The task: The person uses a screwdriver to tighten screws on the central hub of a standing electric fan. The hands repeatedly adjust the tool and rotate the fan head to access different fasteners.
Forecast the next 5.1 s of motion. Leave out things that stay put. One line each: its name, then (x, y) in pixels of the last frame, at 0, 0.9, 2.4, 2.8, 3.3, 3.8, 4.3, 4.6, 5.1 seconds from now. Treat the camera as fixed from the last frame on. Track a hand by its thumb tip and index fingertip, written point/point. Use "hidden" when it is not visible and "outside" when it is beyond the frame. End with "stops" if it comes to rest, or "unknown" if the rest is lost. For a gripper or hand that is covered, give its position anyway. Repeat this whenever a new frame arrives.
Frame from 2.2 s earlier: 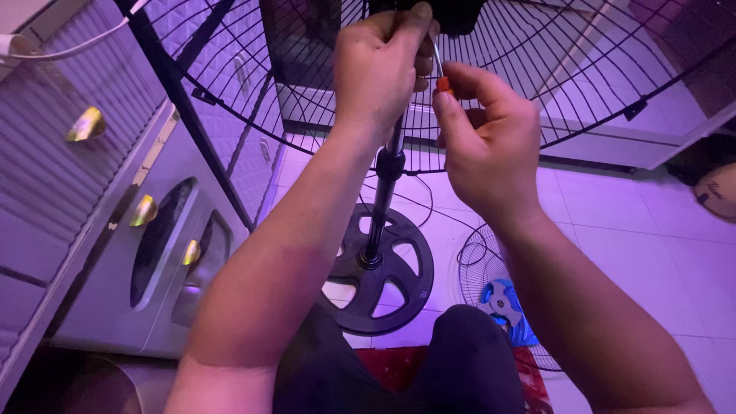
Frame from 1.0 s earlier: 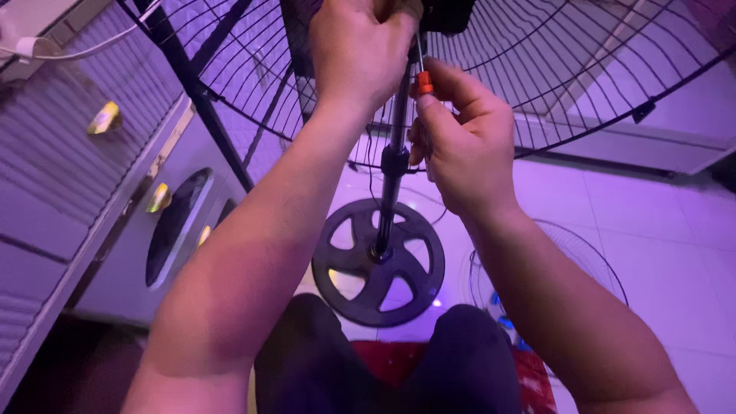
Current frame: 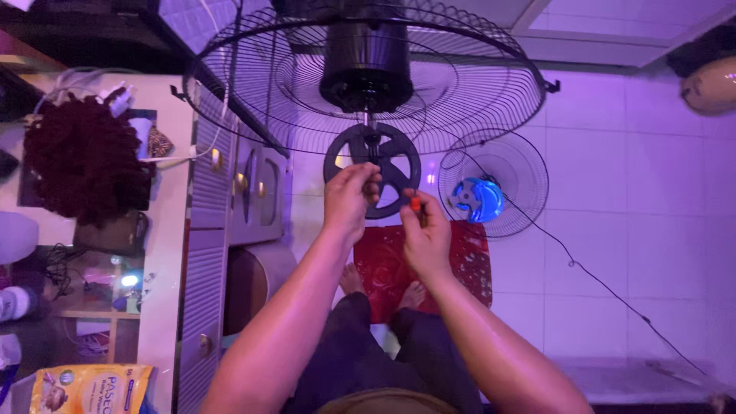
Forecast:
orange-collared screwdriver: (415, 205) (406, 226) (400, 168) (404, 159) (405, 158) (404, 152) (406, 148) stops
left hand: (368, 168)/(374, 170) (377, 224)/(381, 226) (378, 132)/(388, 136) (389, 119)/(395, 125) (386, 116)/(396, 120) (396, 112)/(400, 115) (396, 107)/(401, 110) (390, 104)/(397, 112) (386, 112)/(394, 110)
right hand: (404, 205)/(406, 192) (387, 228)/(390, 224) (400, 182)/(407, 165) (404, 171)/(408, 155) (406, 170)/(409, 155) (404, 162)/(406, 150) (405, 159)/(408, 145) stops

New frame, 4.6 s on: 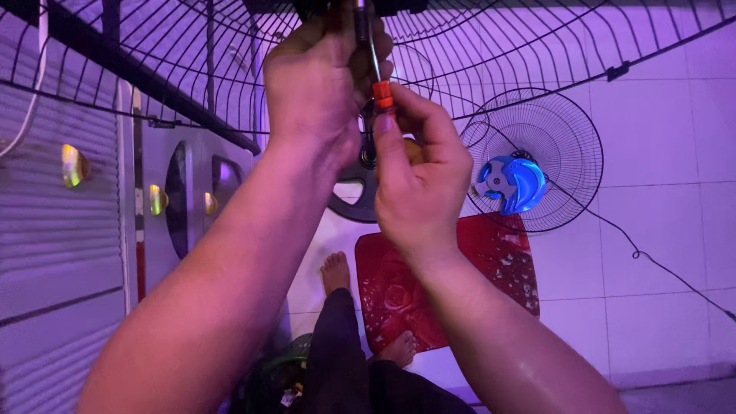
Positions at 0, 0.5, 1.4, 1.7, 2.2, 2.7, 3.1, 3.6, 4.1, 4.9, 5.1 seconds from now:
left hand: (345, 1)/(364, 23) (340, 25)/(357, 21) (331, 22)/(351, 24) (324, 10)/(340, 20) (323, 21)/(338, 21) (331, 23)/(346, 23) (328, 20)/(338, 19) (324, 21)/(336, 21) (321, 17)/(338, 18) (331, 36)/(338, 29) (332, 31)/(338, 27)
right hand: (384, 117)/(389, 88) (383, 115)/(382, 92) (393, 106)/(395, 77) (392, 109)/(394, 85) (386, 108)/(389, 80) (376, 119)/(384, 90) (379, 112)/(384, 86) (378, 110)/(383, 84) (385, 116)/(387, 90) (395, 118)/(401, 84) (395, 129)/(398, 100)

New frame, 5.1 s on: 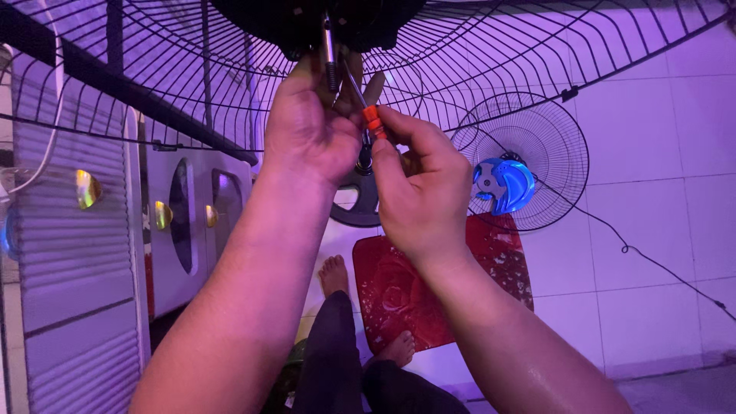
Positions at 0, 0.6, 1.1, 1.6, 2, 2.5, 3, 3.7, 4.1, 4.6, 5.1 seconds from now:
left hand: (320, 54)/(326, 50) (317, 46)/(327, 50) (319, 45)/(329, 47) (320, 46)/(331, 45) (316, 40)/(328, 41) (316, 44)/(330, 44) (320, 45)/(330, 43) (311, 39)/(327, 38) stops

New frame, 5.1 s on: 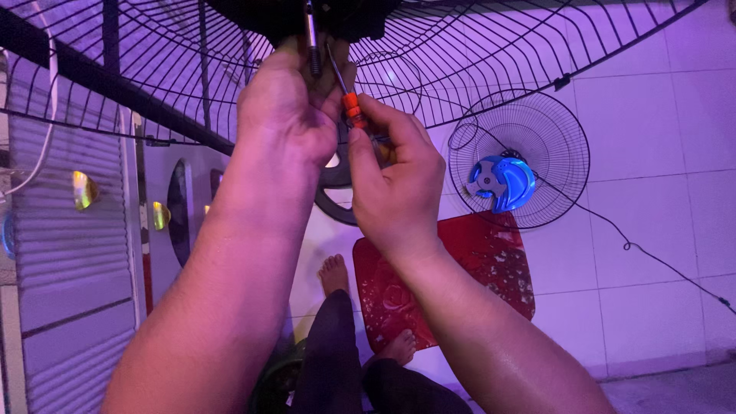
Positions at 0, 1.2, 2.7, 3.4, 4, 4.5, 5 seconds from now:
left hand: (295, 34)/(314, 36) (293, 44)/(306, 40) (300, 42)/(315, 45) (298, 38)/(313, 40) (294, 41)/(308, 40) (299, 43)/(313, 48) (308, 44)/(316, 47)

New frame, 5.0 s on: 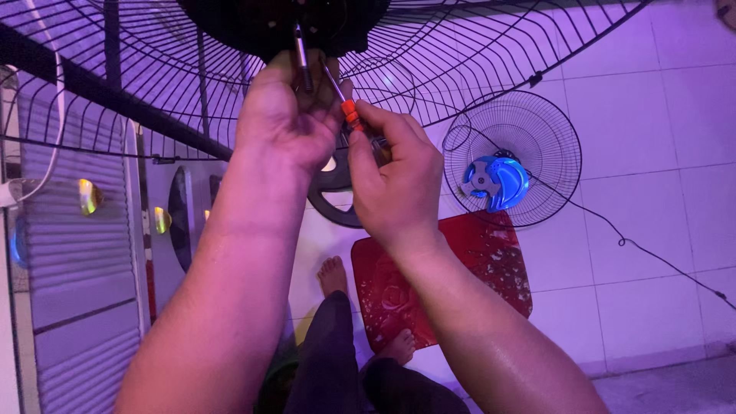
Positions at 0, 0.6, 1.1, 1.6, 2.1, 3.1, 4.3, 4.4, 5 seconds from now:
orange-collared screwdriver: (350, 113) (347, 117) (345, 113) (348, 108) (359, 99) (355, 163) (586, 63) (600, 60) (642, 9)
black standing fan with wire guard: (296, 32) (299, 33) (308, 36) (309, 35) (303, 26) (296, 45) (274, 39) (276, 34) (307, 10)
left hand: (298, 51)/(306, 54) (293, 53)/(311, 60) (291, 49)/(310, 53) (297, 46)/(315, 48) (299, 42)/(312, 43) (307, 127)/(300, 116) (175, 190)/(170, 182) (175, 181)/(177, 174) (249, 145)/(258, 148)
right hand: (358, 133)/(360, 107) (355, 136)/(357, 111) (353, 136)/(355, 105) (354, 127)/(356, 97) (369, 117)/(371, 92) (361, 180)/(360, 156) (514, 42)/(564, 14) (538, 31)/(567, 19) outside

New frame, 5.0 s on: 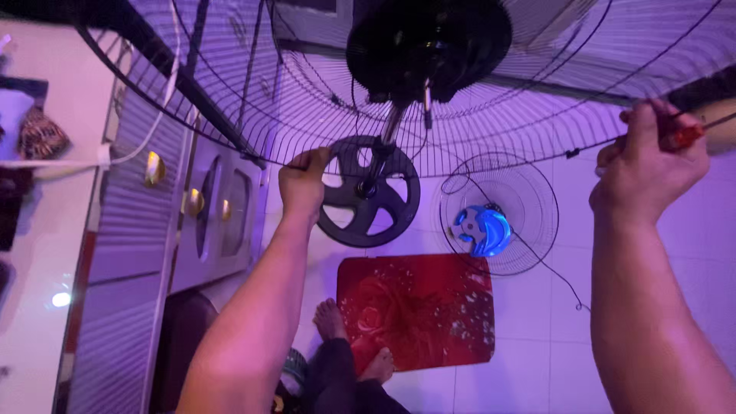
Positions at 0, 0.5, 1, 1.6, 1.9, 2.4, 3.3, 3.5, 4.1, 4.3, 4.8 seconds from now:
orange-collared screwdriver: (687, 136) (680, 120) (479, 126) (473, 113) (472, 111) (477, 109) (477, 103) (479, 101) (477, 93) stops
left hand: (324, 150)/(328, 153) (324, 160)/(333, 167) (326, 162)/(339, 179) stops
right hand: (638, 114)/(655, 111) (654, 100)/(679, 76) (478, 173)/(489, 135) (477, 149)/(484, 111) (476, 146)/(484, 112) (482, 145)/(495, 113) (482, 131)/(484, 121) (485, 125)/(498, 112) (485, 120)/(498, 92) (484, 121)/(505, 103) (483, 106)/(499, 100)

